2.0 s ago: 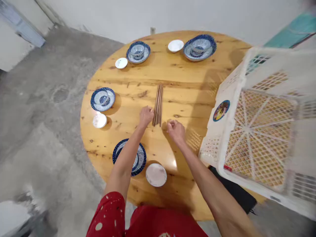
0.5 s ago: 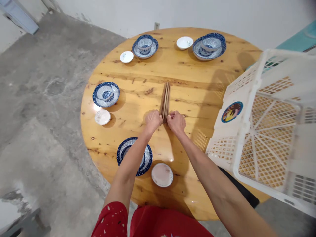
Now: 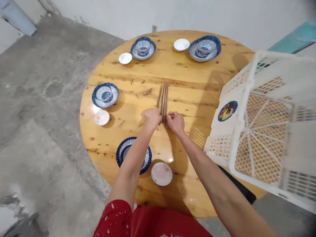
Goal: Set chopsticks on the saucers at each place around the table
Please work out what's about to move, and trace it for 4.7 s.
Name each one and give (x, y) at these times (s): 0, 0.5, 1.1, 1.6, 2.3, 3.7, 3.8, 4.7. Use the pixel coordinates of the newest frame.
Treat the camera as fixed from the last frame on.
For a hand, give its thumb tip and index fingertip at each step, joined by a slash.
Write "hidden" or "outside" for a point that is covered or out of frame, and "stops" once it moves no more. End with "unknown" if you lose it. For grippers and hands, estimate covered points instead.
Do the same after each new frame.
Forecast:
pair of brown wooden chopsticks: hidden (152, 101) (179, 150) (196, 148) (204, 168) (171, 183) (168, 180) (162, 170)
right hand: (169, 118)/(168, 116) (173, 124)/(172, 121) (184, 152)/(181, 154) (193, 157)/(197, 165) (193, 168)/(188, 163) (167, 187)/(172, 185) (167, 166)/(173, 168) (163, 147)/(168, 151)

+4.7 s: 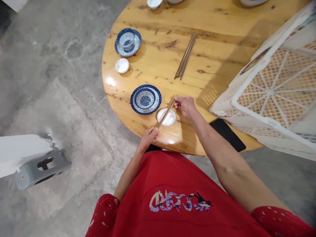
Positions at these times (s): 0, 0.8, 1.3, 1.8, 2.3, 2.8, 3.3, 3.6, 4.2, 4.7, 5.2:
pair of brown wooden chopsticks: hidden hidden hidden hidden hidden hidden hidden hidden (182, 51) (173, 54) (170, 53)
left hand: (159, 128)/(159, 133) (137, 139)/(138, 144) (135, 138)/(137, 140) (95, 126)/(101, 128) (87, 116)/(92, 119) (85, 87)/(89, 93) (95, 78)/(98, 85) (96, 71)/(99, 78) (95, 58)/(98, 66) (96, 59)/(98, 67) (96, 55)/(99, 62)
right hand: (172, 97)/(176, 100) (184, 125)/(183, 127) (184, 142)/(183, 142) (135, 117)/(139, 118) (168, 77)/(169, 76) (176, 68)/(180, 69) (176, 66)/(180, 67) (175, 66)/(180, 66) (173, 66)/(179, 67) (167, 67)/(173, 65) (163, 64)/(167, 64)

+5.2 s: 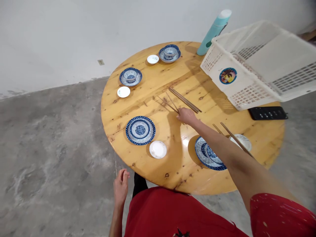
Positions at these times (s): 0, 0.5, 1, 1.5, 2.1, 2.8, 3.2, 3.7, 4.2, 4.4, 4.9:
pair of brown wooden chopsticks: (174, 107) (194, 115) (192, 119) (164, 148) (159, 145) (158, 146) (158, 147) (158, 146) (156, 149) stops
left hand: (126, 170)/(127, 171) (148, 155)/(150, 155) (151, 160)/(153, 159) (153, 168)/(153, 175) (153, 163)/(154, 169) (151, 163)/(152, 169) (153, 166)/(151, 171) (152, 166)/(150, 172) (133, 162)/(137, 165) (125, 165)/(129, 167) (117, 178)/(122, 181)
right hand: (179, 115)/(179, 113) (177, 123)/(176, 122) (171, 130)/(172, 132) (162, 147)/(164, 148) (162, 132)/(168, 134) (160, 133)/(166, 135) (160, 133)/(165, 135) (160, 132)/(165, 135) (176, 122)/(177, 125) (180, 119)/(179, 120) (187, 105)/(187, 104)

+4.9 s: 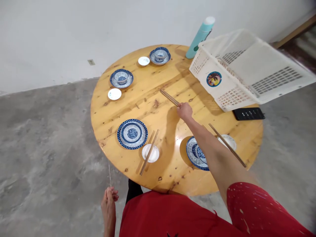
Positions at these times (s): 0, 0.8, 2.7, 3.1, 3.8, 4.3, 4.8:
pair of brown wooden chopsticks: (173, 101) (172, 100) (167, 122) (164, 118) (142, 147) (77, 144) (62, 131)
left hand: (109, 186)/(114, 188) (113, 181)/(115, 184) (105, 178)/(109, 180) (111, 161)/(117, 160) (121, 157)/(124, 155) (85, 155)/(90, 153) (76, 144)/(80, 150)
right hand: (178, 108)/(178, 106) (177, 107)/(177, 107) (172, 125)/(171, 125) (158, 127)/(159, 126) (126, 155)/(127, 151) (78, 152)/(83, 151) (74, 136)/(84, 138)

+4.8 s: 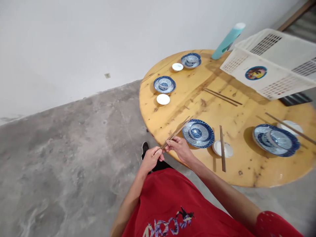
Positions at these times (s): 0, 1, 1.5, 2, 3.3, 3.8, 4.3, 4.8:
pair of brown wooden chopsticks: (175, 134) (168, 95) (164, 95) stops
left hand: (161, 149)/(163, 155) (154, 98)/(153, 101) (152, 98)/(150, 102) (153, 98)/(150, 102) (151, 104)/(150, 105) stops
right hand: (165, 140)/(166, 142) (176, 93)/(178, 97) (173, 93)/(174, 97) (174, 92)/(174, 97) (174, 94)/(174, 97) (176, 93)/(175, 95) stops

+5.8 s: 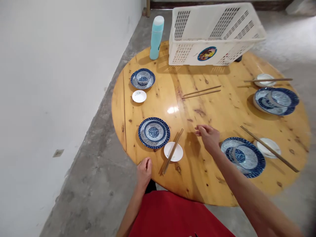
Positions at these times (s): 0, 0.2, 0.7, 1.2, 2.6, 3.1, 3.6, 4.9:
pair of brown wooden chopsticks: (202, 92) (202, 92) (202, 92) (202, 92) (202, 92) (202, 92) (195, 99) (172, 93)
left hand: (150, 161)/(152, 161) (146, 158)/(149, 159) (132, 164)/(134, 165) (126, 186)/(128, 184) (102, 123)/(106, 127) (113, 96)/(114, 101) (123, 92)/(123, 98) (131, 85)/(132, 89)
right hand: (199, 128)/(196, 129) (206, 148)/(205, 148) (193, 167)/(189, 166) (167, 220)/(163, 210) (149, 130)/(150, 128) (190, 100)/(195, 94) (184, 96)/(183, 98) (168, 90)/(168, 89)

